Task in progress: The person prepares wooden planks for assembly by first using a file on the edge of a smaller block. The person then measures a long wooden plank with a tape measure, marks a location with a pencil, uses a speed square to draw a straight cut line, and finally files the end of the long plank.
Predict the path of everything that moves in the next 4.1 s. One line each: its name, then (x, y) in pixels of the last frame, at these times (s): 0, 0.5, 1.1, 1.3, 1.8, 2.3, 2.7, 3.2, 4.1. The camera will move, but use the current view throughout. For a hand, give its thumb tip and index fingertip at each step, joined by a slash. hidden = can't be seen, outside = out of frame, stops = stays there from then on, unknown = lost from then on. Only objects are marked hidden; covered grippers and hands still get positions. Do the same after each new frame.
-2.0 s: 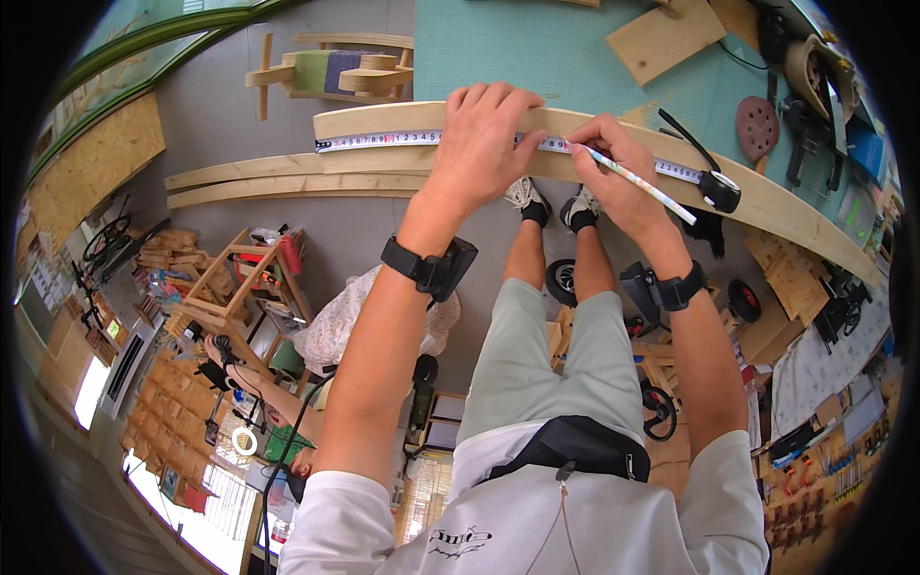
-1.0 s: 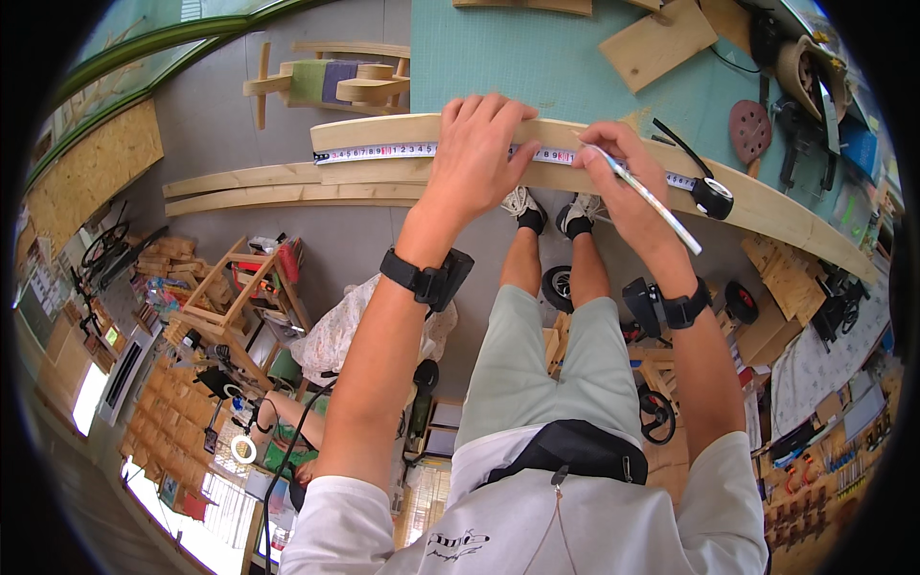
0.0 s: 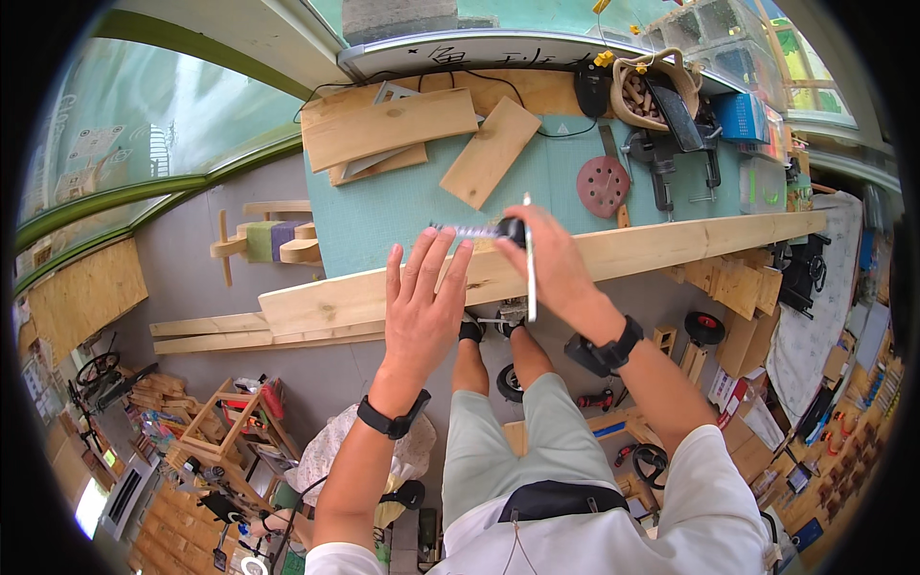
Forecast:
long wooden plank: (589, 256) (589, 256) (589, 256) (613, 254) (623, 255) (638, 167) (590, 282) (580, 259) (567, 266)
tape measure: (510, 231) (581, 161) (573, 152) stops
white pencil: (530, 259) (594, 159) (712, 204) (709, 253) (709, 322) (710, 302) (717, 286) (706, 283) (706, 279)
metal speed square: (385, 126) (385, 126) (385, 126) (385, 126) (385, 126) (385, 126) (385, 126) (385, 126) (415, 118)
left hand: (453, 282)/(458, 251) (416, 339)/(415, 321) (420, 342)/(412, 322) (412, 327)/(396, 281) (367, 313)/(382, 252) (343, 208)/(373, 97) (457, 323)/(457, 273) (411, 199)/(387, 150) (389, 127)/(369, 116)
right hand: (505, 244)/(514, 217) (569, 156)/(576, 149) (692, 183)/(684, 180) (699, 228)/(696, 218) (711, 297)/(706, 292) (705, 281)/(698, 274) (708, 262)/(690, 255) (686, 257)/(677, 251) (690, 259)/(682, 258)

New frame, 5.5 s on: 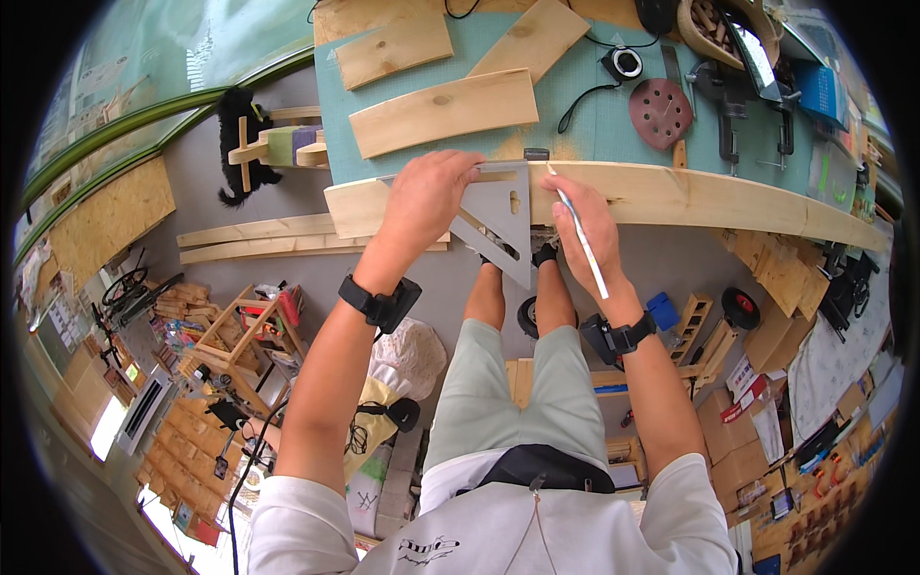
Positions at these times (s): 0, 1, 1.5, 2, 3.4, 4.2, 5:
long wooden plank: (625, 194) (625, 195) (624, 195) (618, 196) (606, 209) (632, 231) (667, 232)
white pencil: (579, 233) (570, 233) (568, 229) (580, 307) (653, 87) stops
metal speed square: (492, 213) (495, 213) (494, 214) (495, 214) (435, 12) stops
left hand: (472, 172)/(477, 160) (475, 170)/(477, 158) (475, 173)/(478, 159) (475, 172)/(480, 156) (426, 226)/(413, 206) (399, 232)/(408, 214) (404, 225)/(414, 206)
right hand: (559, 207)/(552, 181) (550, 209)/(550, 185) (545, 204)/(547, 184) (564, 286)/(560, 265) (774, 218)/(737, 208) (748, 231)/(730, 228) (751, 228)/(732, 225)

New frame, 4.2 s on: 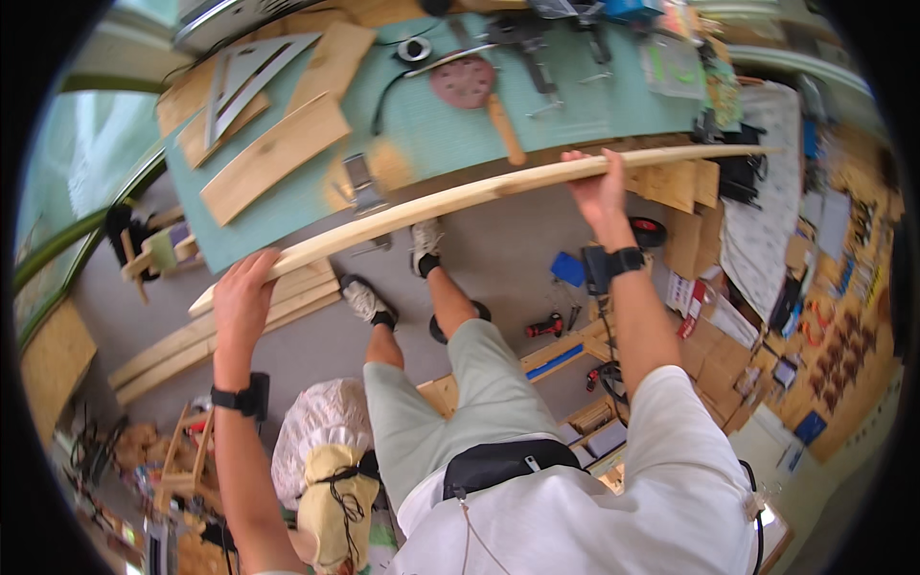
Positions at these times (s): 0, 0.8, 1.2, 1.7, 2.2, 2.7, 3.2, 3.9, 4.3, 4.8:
long wooden plank: (482, 191) (514, 176) (520, 179) (449, 189) (428, 184) (500, 175) (478, 186) (554, 160) (464, 169) (453, 182)
left hand: (273, 277)/(274, 255) (276, 270)/(278, 248) (277, 271)/(280, 247) (282, 267)/(282, 248) (287, 260)/(281, 249) (279, 271)/(285, 245) (316, 258)/(324, 236) (356, 235)/(349, 224) (346, 239)/(345, 222) (335, 239)/(331, 228)
right hand: (606, 148)/(588, 155) (606, 142)/(587, 150) (608, 146)/(590, 154) (616, 139)/(591, 139) (614, 136)/(597, 136) (603, 141)/(593, 138) (631, 143)/(623, 143) (628, 132)/(619, 129) (621, 134)/(617, 133) (583, 153)/(575, 149)

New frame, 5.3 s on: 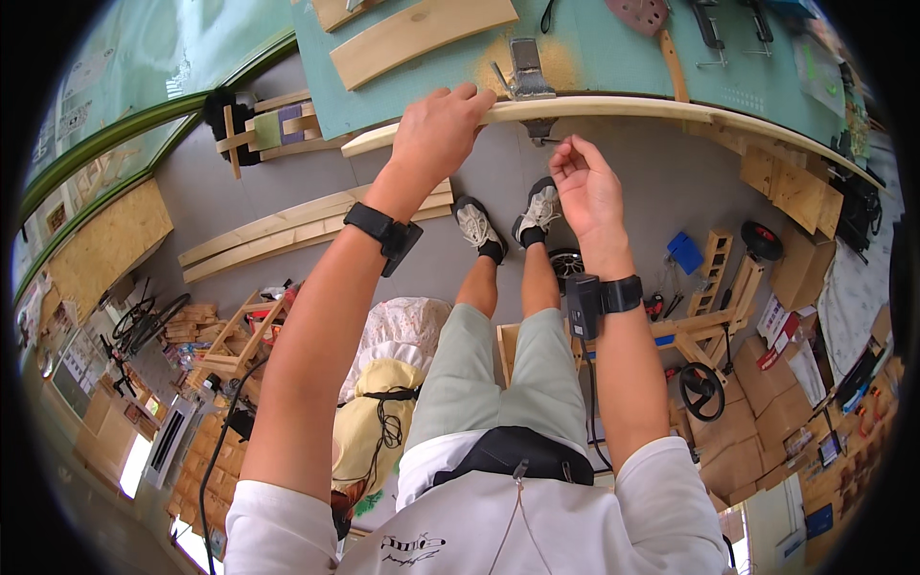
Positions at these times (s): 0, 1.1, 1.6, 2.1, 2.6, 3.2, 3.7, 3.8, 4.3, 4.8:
long wooden plank: (611, 106) (651, 116) (651, 113) (642, 109) (634, 107) (634, 107) (634, 107) (634, 107) (636, 98) (656, 102)
wooden-handled hand saw: (667, 43) (662, 46) (664, 84) (633, 221) (590, 147) (588, 142) (589, 155) (589, 164) (588, 116) (586, 188)
left hand: (477, 122)/(480, 107) (465, 137)/(477, 115) (461, 135)/(474, 114) (525, 109)/(511, 79) (590, 64)/(566, 33) (590, 62)/(562, 30) (594, 71)/(541, 14) (589, 78)/(538, 14) (497, 107)/(506, 88) (591, 219)/(585, 216)
right hand: (568, 139)/(559, 136) (687, 104)/(682, 99) (666, 147)/(672, 140) (621, 283)/(627, 253) (588, 212)/(600, 171) (589, 207)/(601, 167) (587, 218)/(603, 178) (586, 228)/(599, 189) (589, 196)/(598, 158) (587, 251)/(576, 232)

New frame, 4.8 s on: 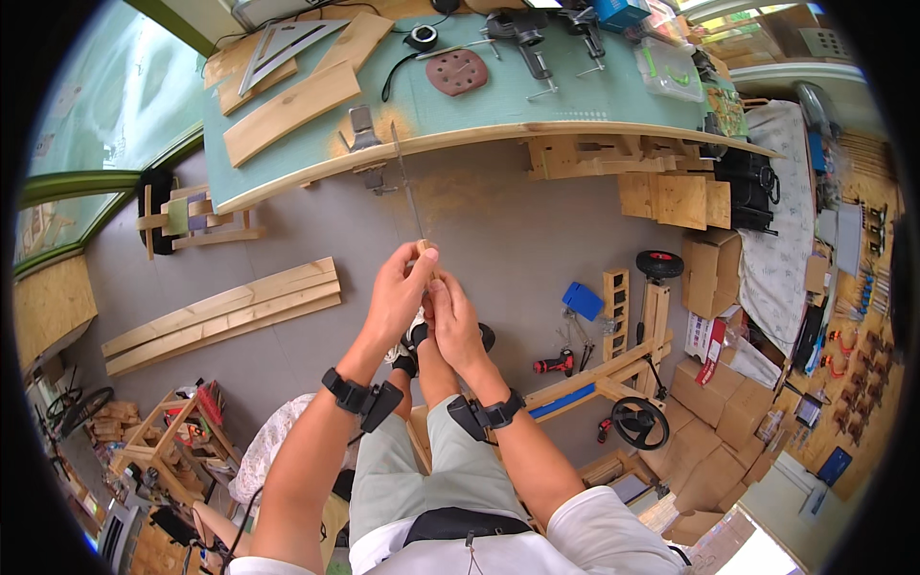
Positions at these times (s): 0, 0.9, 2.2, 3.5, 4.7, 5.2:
wooden-handled hand saw: (414, 213) (420, 201) (423, 200) (412, 142) (424, 212) (419, 193)
left hand: (429, 246)/(430, 250) (432, 223)/(448, 233) (434, 221)/(444, 233) (424, 171)/(436, 188) (432, 228)/(444, 248) (432, 212)/(443, 232)
right hand: (435, 281)/(428, 270) (428, 266)/(427, 242) (423, 268)/(428, 240) (424, 207)/(422, 208) (438, 256)/(423, 256) (438, 240)/(422, 249)

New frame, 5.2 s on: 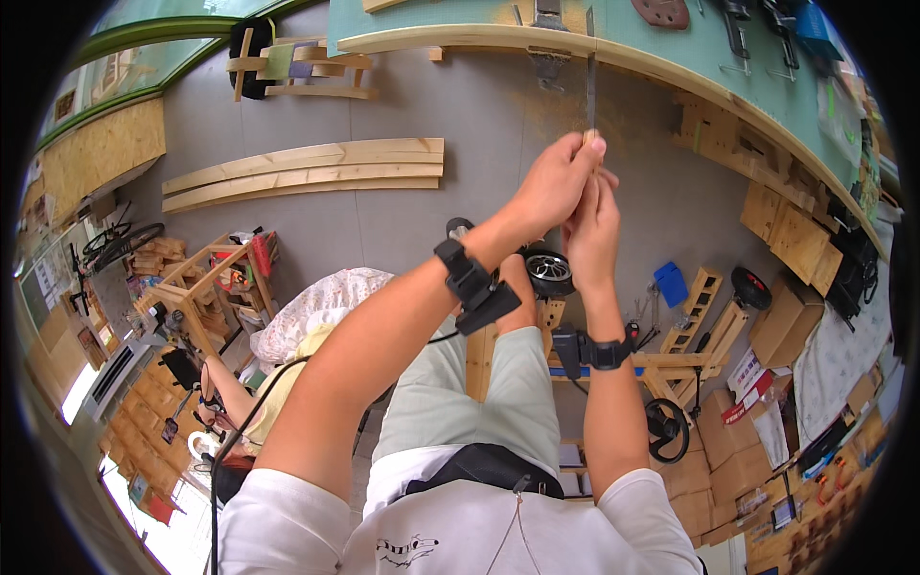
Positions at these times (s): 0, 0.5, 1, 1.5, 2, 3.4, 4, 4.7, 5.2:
wooden-handled hand saw: (591, 106) (597, 52) (587, 125) (592, 93) (594, 58) (592, 69) (584, 114) (582, 121) (621, 113)
left hand: (602, 133)/(602, 160) (603, 89)/(604, 121) (595, 143)/(598, 171) (598, 117)/(601, 148) (599, 92)/(602, 122) (596, 102)/(602, 122) (588, 135)/(594, 156) (583, 151)/(590, 171) (582, 139)/(580, 134)
right hand: (597, 167)/(571, 168) (598, 124)/(573, 136) (592, 175)/(570, 167) (593, 155)/(572, 154) (593, 126)/(571, 136) (594, 124)/(566, 129) (585, 162)/(567, 157) (582, 179)/(564, 176) (599, 174)/(580, 169)

